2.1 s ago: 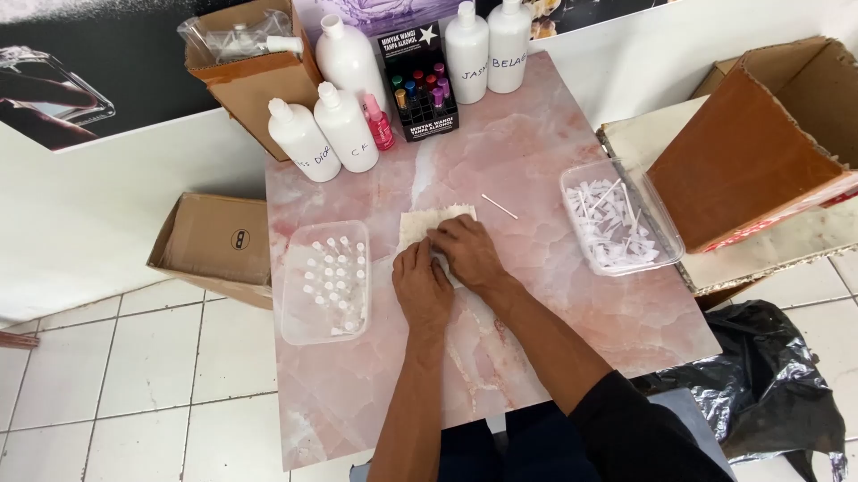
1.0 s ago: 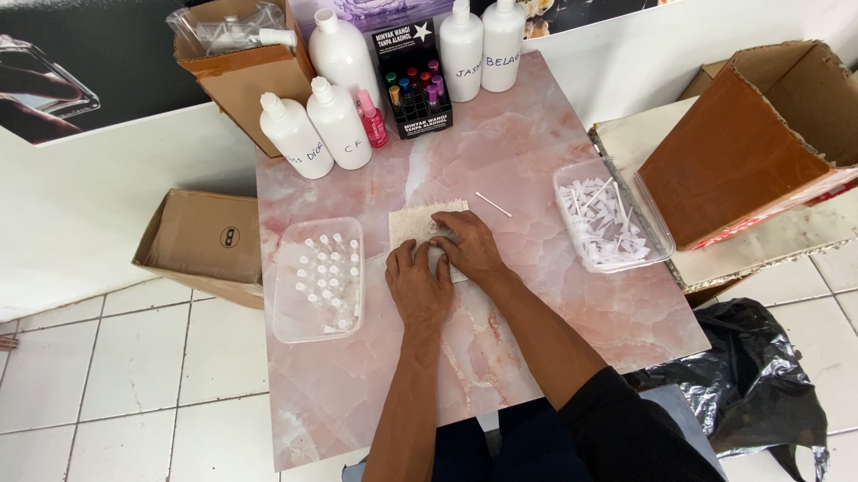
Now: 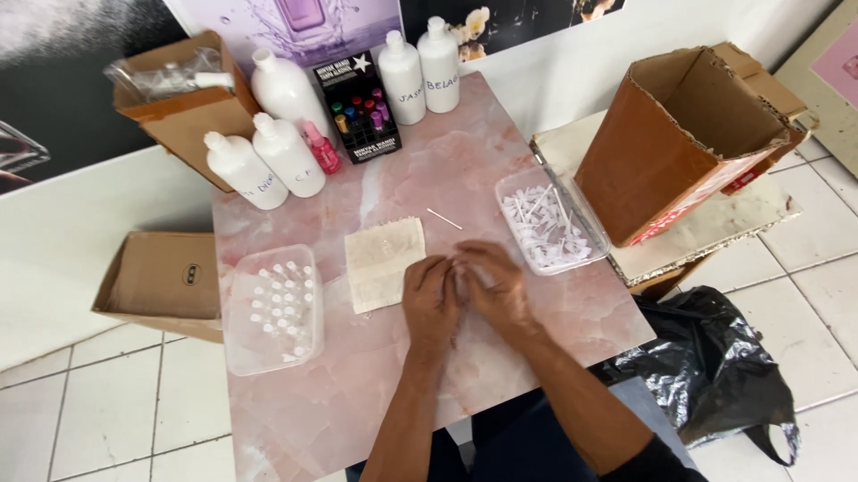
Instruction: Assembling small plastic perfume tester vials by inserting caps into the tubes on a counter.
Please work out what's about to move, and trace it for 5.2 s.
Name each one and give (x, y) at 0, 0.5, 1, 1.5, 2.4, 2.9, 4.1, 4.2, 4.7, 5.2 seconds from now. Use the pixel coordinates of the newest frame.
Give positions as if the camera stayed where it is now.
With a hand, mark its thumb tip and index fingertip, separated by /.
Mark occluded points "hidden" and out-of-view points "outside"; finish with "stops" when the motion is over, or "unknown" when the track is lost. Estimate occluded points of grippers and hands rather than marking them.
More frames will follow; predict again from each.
white vial cap with stem: hidden hidden hidden (542, 210) hidden hidden (391, 215) stops
left hand: (450, 267)/(452, 262) (535, 244)/(538, 225) (536, 243)/(540, 220) (541, 219)/(543, 214) (398, 240)/(398, 240) (390, 233)/(385, 233) (391, 240)/(380, 232) stops
right hand: (458, 264)/(454, 258) (543, 237)/(535, 230) (546, 221)/(537, 216) (541, 214)/(543, 210) (387, 243)/(388, 231) (376, 228)/(374, 218) (391, 218)/(392, 209) (392, 217)/(392, 210) (390, 215)/(388, 210) (388, 214)/(384, 209)

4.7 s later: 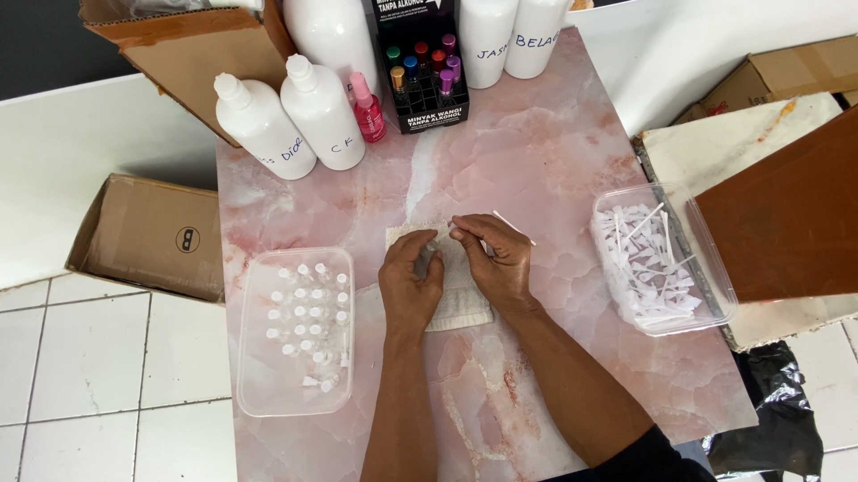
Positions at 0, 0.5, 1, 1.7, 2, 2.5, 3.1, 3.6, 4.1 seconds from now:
white vial cap with stem: (450, 226) (449, 225) (444, 232) (433, 239) (432, 239) (444, 232) stops
right hand: (454, 230)/(452, 223) (451, 227)/(449, 222) (446, 230)/(442, 229) (439, 239)/(431, 236) (440, 239)/(429, 236) (452, 227)/(440, 218) (443, 239)/(441, 227) stops

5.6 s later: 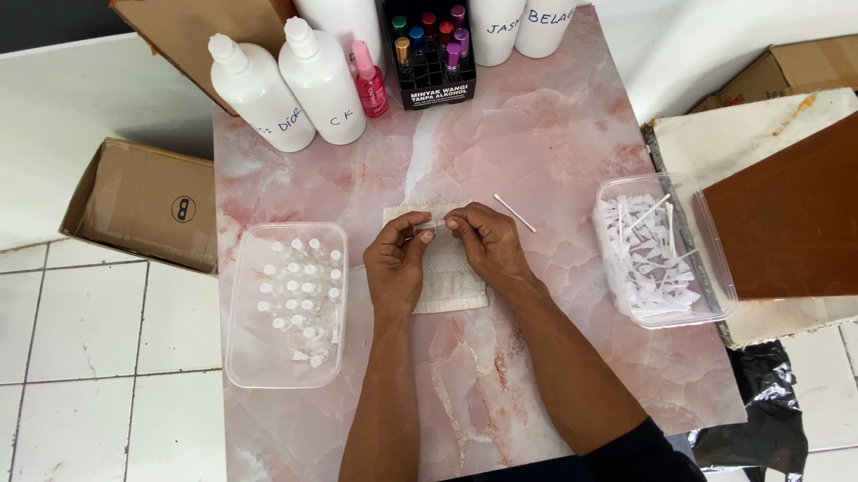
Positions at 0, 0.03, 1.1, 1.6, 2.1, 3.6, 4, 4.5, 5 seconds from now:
left hand: (431, 229)/(426, 213) (430, 230)/(425, 213) (429, 233)/(422, 217) (436, 233)/(426, 219) (448, 239)/(442, 221) (446, 239)/(442, 223) (442, 238)/(438, 223) (458, 257)/(446, 235) (322, 345)/(285, 319)
right hand: (449, 217)/(443, 224) (448, 216)/(443, 226) (449, 220)/(445, 217) (450, 217)/(445, 219) (444, 221)/(437, 216) (442, 227)/(435, 226) (439, 230)/(433, 228) (447, 248)/(445, 250) (291, 345)/(277, 352)

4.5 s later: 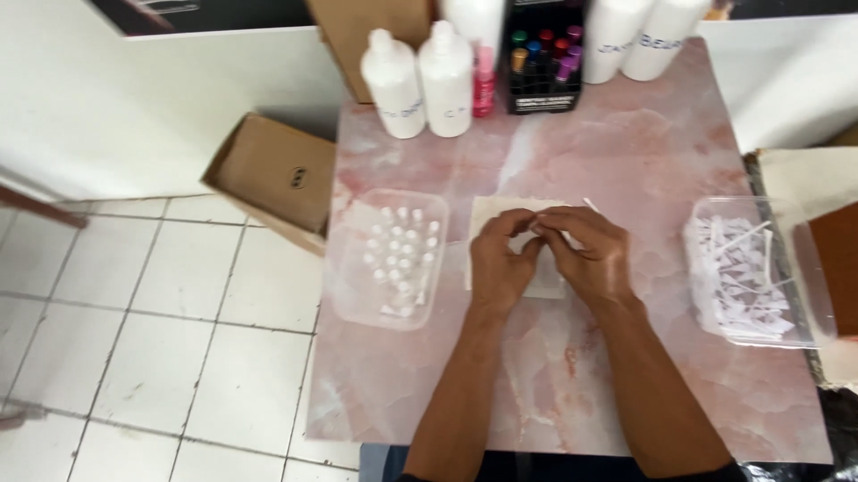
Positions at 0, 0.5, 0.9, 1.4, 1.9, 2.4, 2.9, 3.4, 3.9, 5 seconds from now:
left hand: (540, 240)/(534, 216) (419, 285)/(397, 254) (367, 299)/(376, 286) (372, 308)/(385, 301) (379, 312)/(386, 303) (379, 313)/(385, 300) (490, 305)/(502, 290) (777, 263)/(793, 264) outside outside
right hand: (539, 224)/(538, 223) (405, 271)/(396, 271) (385, 286)/(376, 287) (391, 285)/(388, 295) (392, 286)/(398, 296) (389, 285)/(387, 294) (516, 292)/(501, 277) outside outside outside

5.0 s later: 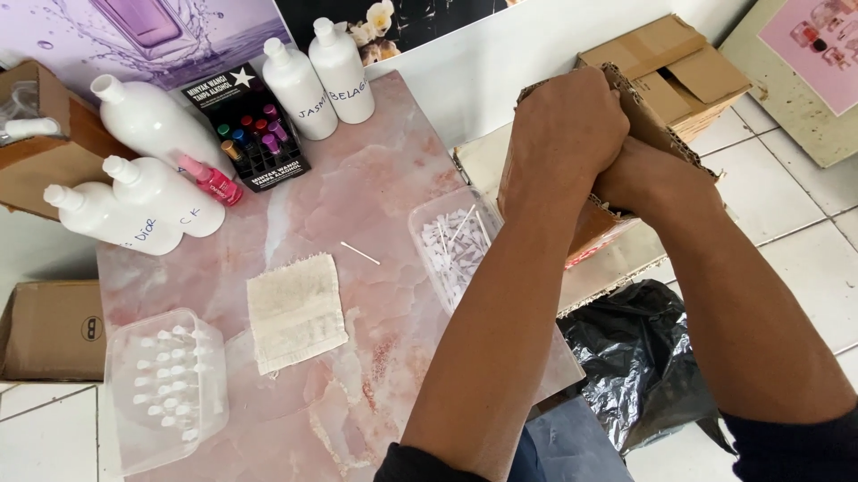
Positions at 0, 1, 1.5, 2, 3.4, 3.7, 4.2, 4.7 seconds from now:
cream cloth: (296, 312) (296, 312) (296, 312) (296, 312) (298, 325) (302, 332) (295, 326) (298, 321)
left hand: (602, 102)/(597, 115) (507, 143)/(514, 96) (272, 310)/(266, 284) (290, 311)/(275, 291) (272, 313)/(263, 293) (280, 315)/(271, 295) (270, 308)/(270, 298) (287, 308)/(275, 302)
right hand: (601, 190)/(590, 185) (548, 126)/(518, 106) (275, 314)/(263, 298) (271, 311)/(270, 301) (289, 302)/(286, 275) (291, 304)/(286, 291) (286, 296)/(287, 294) (293, 288)/(286, 288)

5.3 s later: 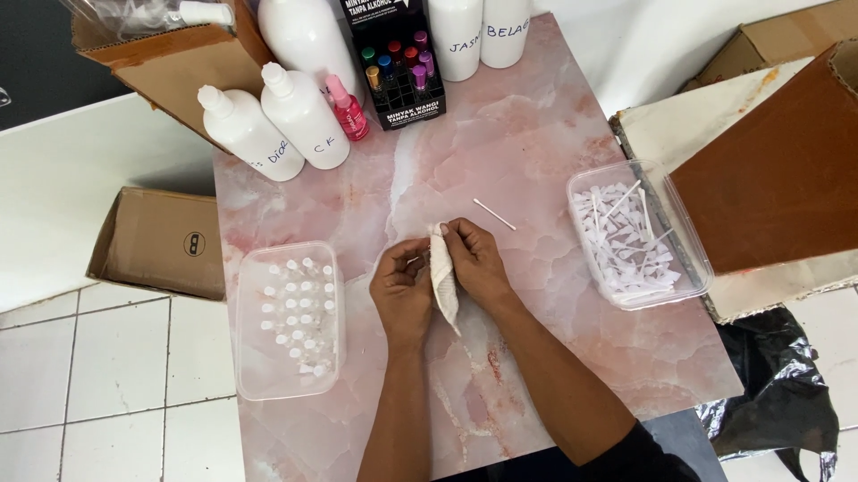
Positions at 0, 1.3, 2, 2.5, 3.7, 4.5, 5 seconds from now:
left hand: (441, 260)/(424, 243) (422, 249)/(414, 234) (436, 258)/(431, 237) (425, 255)/(431, 246) (420, 248)/(422, 240) (438, 259)/(428, 232) (422, 248)/(420, 238)
right hand: (442, 230)/(432, 240) (433, 252)/(430, 245) (433, 247)/(427, 237) (446, 233)/(437, 240) (440, 248)/(429, 238) (431, 243)/(427, 241) (435, 249)/(425, 233)

